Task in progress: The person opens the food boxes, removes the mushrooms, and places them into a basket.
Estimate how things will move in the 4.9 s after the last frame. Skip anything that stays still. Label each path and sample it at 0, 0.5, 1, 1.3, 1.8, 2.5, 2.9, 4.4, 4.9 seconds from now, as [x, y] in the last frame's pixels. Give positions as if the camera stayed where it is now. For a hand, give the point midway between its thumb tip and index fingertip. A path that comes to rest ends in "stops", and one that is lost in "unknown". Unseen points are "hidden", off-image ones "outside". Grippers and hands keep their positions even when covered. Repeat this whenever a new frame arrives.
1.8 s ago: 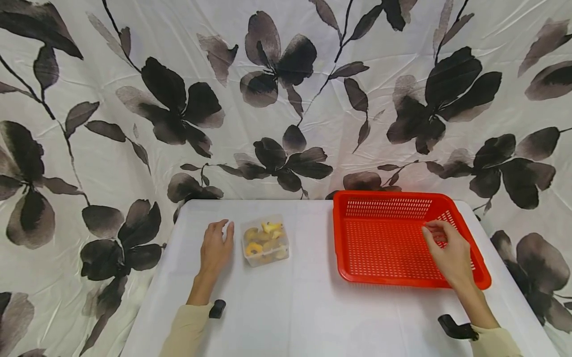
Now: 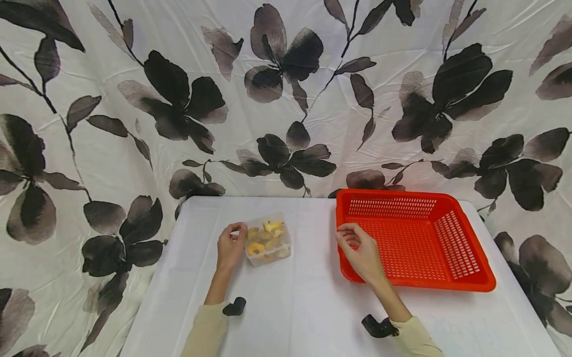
left hand: [238, 224] [238, 228] [243, 233] [247, 240] [250, 247] [249, 247] [249, 246] [238, 232] [239, 234]
right hand: [327, 232] [304, 239] [285, 250] [278, 257] [266, 259] [264, 254] [263, 252] [273, 208] [269, 200]

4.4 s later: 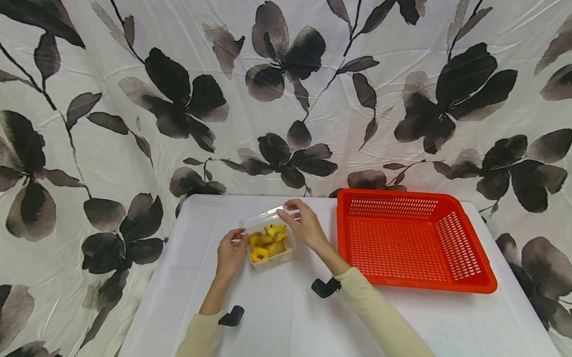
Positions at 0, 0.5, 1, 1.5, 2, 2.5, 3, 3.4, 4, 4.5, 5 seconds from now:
tan thick-stemmed mushroom: [260, 239] [260, 239] [260, 239] [260, 239] [260, 239] [260, 239] [262, 245] [264, 241] [281, 227] [306, 218] [339, 212]
right hand: [274, 208] [270, 200] [273, 197] [277, 209] [273, 217] [258, 234] [254, 245] [257, 237] [274, 226] [298, 216] [330, 212]

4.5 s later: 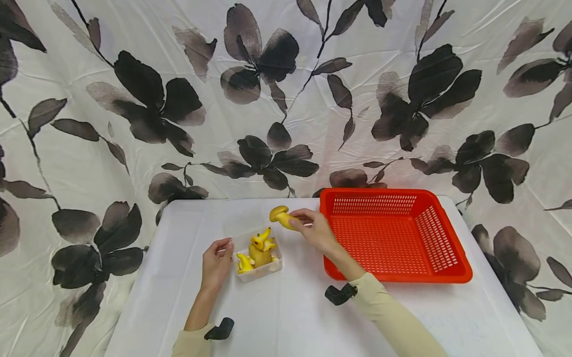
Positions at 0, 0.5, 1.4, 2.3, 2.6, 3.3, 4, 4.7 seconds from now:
tan thick-stemmed mushroom: [285, 219] [317, 212] [346, 229] [342, 243] stops
right hand: [281, 218] [312, 212] [341, 227] [340, 245] [338, 238] [313, 216] [280, 219] [253, 231]

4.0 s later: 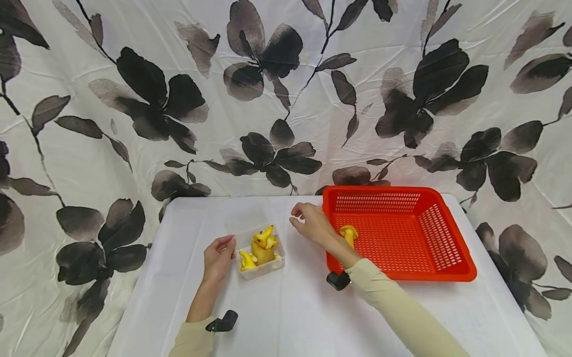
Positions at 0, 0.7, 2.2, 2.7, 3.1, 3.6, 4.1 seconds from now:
yellow funnel-shaped mushroom: [263, 236] [263, 236] [268, 237] [289, 227] [306, 220] [334, 218] [359, 230]
right hand: [283, 217] [256, 229] [265, 231] [284, 223] [300, 217] [328, 216] [352, 227]

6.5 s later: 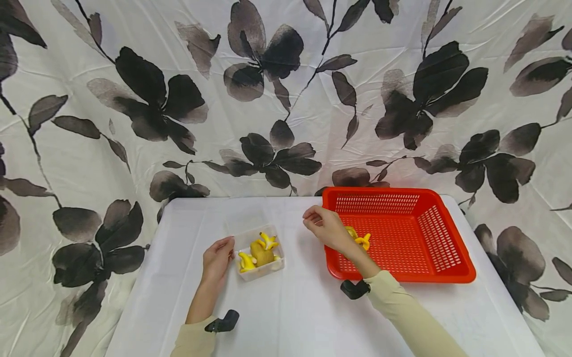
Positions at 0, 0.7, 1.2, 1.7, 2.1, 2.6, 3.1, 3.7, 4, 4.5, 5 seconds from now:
yellow funnel-shaped mushroom: [248, 262] [248, 262] [248, 262] [248, 262] [247, 261] [251, 249] [270, 239] [303, 232] [319, 233] [345, 240] [357, 257]
right hand: [295, 220] [260, 236] [241, 247] [236, 253] [238, 252] [245, 238] [265, 225] [298, 220] [314, 220] [343, 229] [352, 245]

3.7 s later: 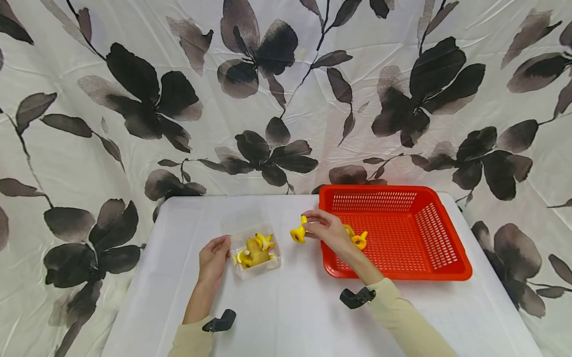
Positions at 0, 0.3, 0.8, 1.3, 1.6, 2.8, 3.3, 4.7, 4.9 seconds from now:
yellow funnel-shaped mushroom: [299, 231] [315, 231] [342, 238] [353, 255] [355, 261] stops
right hand: [295, 219] [311, 218] [340, 227] [349, 243] [349, 250] [326, 224] [301, 217] [242, 243] [238, 246]

